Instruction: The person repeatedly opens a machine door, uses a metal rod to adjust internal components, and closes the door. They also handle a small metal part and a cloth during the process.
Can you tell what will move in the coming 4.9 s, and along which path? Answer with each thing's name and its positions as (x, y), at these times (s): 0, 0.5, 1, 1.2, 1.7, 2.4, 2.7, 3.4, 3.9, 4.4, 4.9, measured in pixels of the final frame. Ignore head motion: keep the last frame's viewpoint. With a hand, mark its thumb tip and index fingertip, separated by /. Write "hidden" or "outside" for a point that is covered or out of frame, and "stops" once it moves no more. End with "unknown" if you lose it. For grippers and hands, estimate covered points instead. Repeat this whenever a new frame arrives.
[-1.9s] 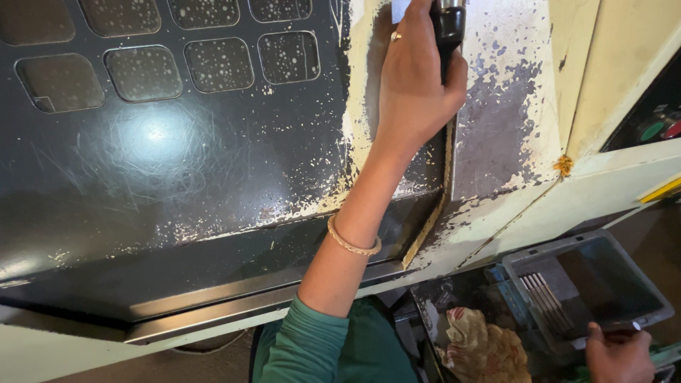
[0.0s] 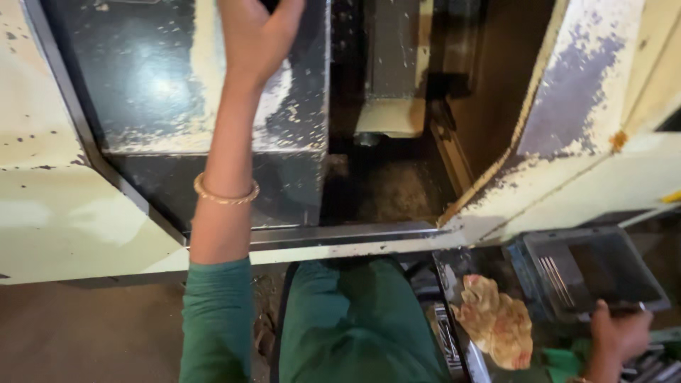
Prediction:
dark sliding machine door with handle: (191, 106) (181, 102) (166, 91) (166, 82) (163, 23) outside (167, 3) (169, 12) (166, 9) (164, 6) (162, 5)
shiny metal rod: (626, 309) (571, 272) (507, 228) (478, 209) (305, 123) (291, 57) (298, 17) (324, 11) outside outside outside
right hand: (596, 297)/(631, 308) (590, 291)/(619, 300) unknown

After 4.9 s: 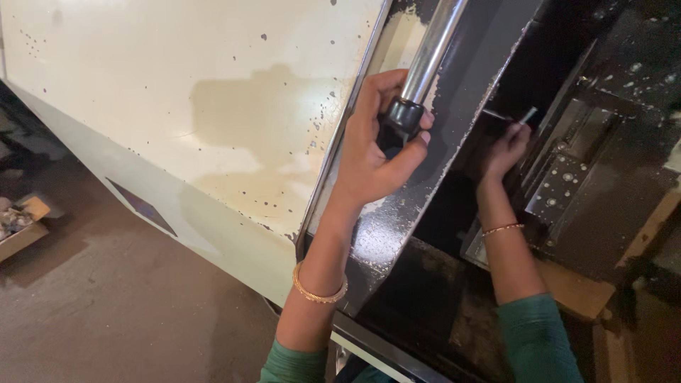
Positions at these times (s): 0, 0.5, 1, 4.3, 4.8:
machined metal rod: (522, 121) (506, 122) (502, 128) outside outside
right hand: (518, 125)/(513, 124) (505, 127)/(509, 122) (499, 131)/(507, 126) outside outside

